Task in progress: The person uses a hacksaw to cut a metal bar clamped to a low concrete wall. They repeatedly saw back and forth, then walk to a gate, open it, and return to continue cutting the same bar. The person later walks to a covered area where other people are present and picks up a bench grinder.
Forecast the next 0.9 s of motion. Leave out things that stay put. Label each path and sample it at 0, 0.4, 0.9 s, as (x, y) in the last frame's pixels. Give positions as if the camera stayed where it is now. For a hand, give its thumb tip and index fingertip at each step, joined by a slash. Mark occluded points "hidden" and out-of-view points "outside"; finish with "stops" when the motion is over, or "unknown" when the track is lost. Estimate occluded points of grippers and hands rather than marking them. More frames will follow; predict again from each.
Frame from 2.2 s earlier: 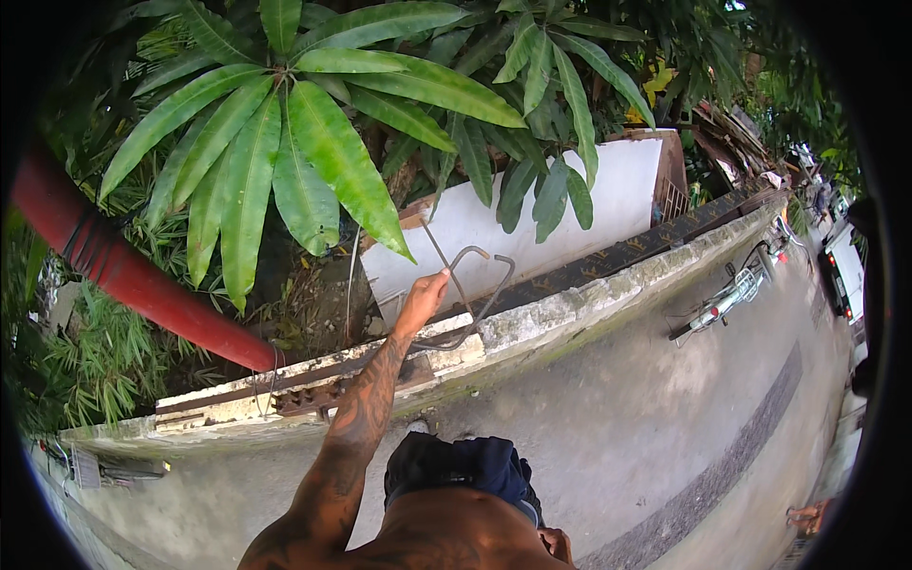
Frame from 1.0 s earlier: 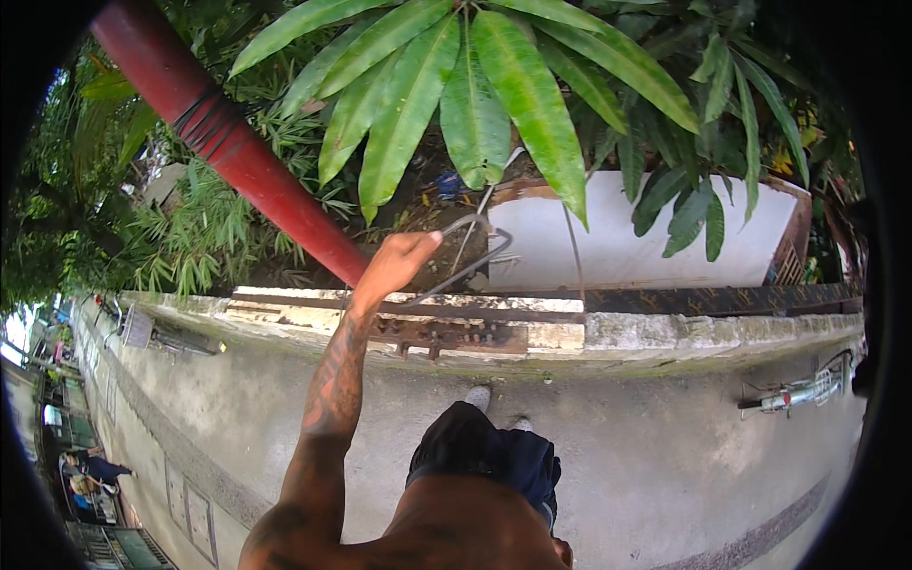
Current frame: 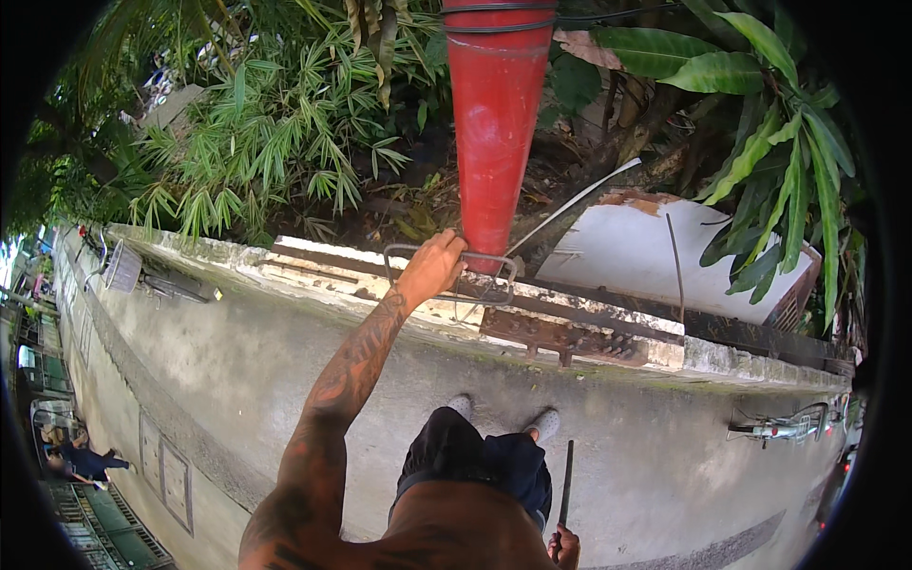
long dark metal bar: (564, 510) (563, 509) (681, 513)
left hand: (464, 267)/(463, 249) (450, 265)/(449, 245) (379, 312)/(374, 304)
right hand: (559, 521)/(557, 534) (521, 553)/(518, 565) (673, 522)/(657, 497)

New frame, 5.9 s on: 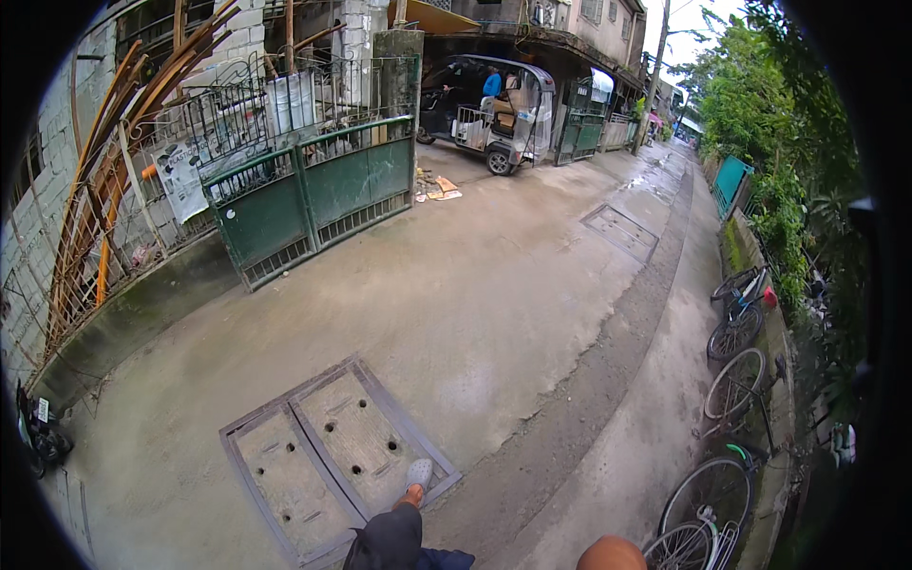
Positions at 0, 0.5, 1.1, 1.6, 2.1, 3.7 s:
left hand: outside (435, 243)/(430, 245) (411, 303)/(411, 309) (444, 145)/(441, 147) (438, 190)/(438, 192) (394, 125)/(394, 125)

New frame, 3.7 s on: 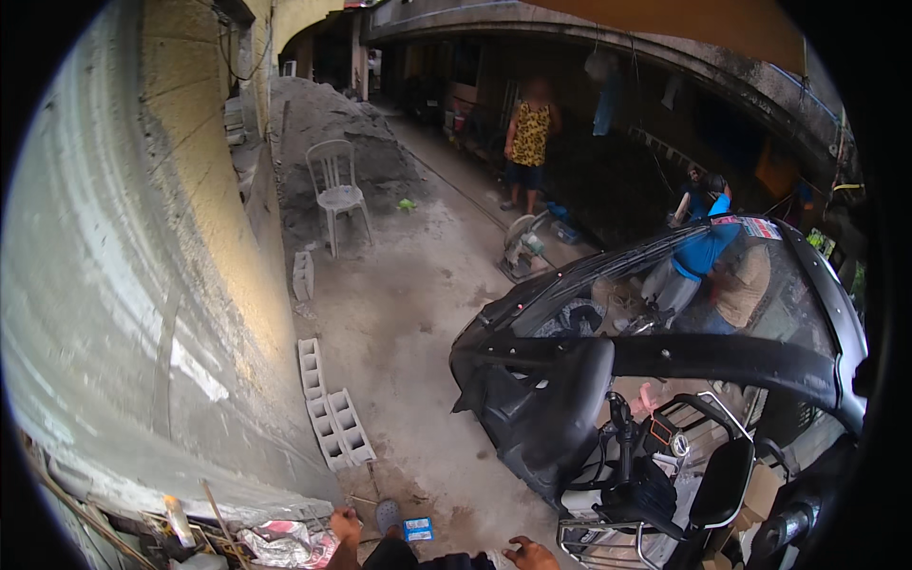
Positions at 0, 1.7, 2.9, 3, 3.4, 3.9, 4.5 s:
left hand: (348, 509)/(347, 512) (382, 242)/(378, 245) (405, 151)/(403, 152) (428, 146)/(426, 146) (462, 158)/(461, 158) (473, 169)/(470, 167) (525, 185)/(524, 187)
right hand: (500, 552)/(508, 542) (442, 262)/(451, 265) (453, 95)/(454, 95) (470, 112)/(473, 114) (480, 186)/(479, 193) (491, 183)/(488, 187) (471, 195)/(469, 193)

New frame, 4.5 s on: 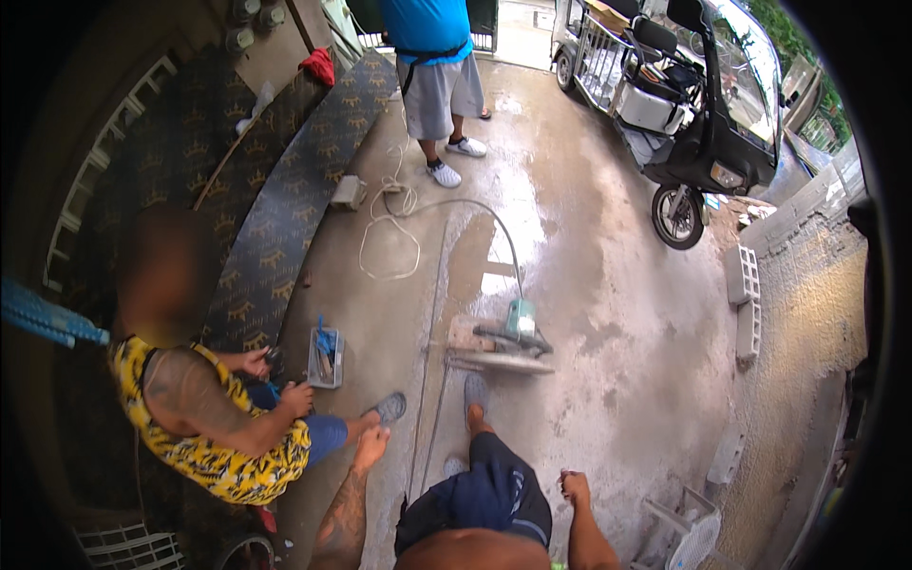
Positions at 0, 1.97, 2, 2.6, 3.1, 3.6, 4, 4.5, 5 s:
left hand: (387, 433)/(384, 436) (341, 167)/(334, 175) (340, 168)/(332, 175) (417, 163)/(411, 162) (486, 266)/(495, 261) (534, 319)/(537, 309) (530, 327)/(536, 319) (527, 325)/(532, 318) (522, 327)/(528, 320)
right hand: (563, 472)/(559, 482) (431, 275)/(421, 288) (435, 270)/(423, 284) (383, 291)/(372, 288) (487, 348)/(476, 359) (512, 337)/(515, 354) (506, 342)/(508, 358) (504, 343)/(506, 359) (498, 345)/(499, 362)

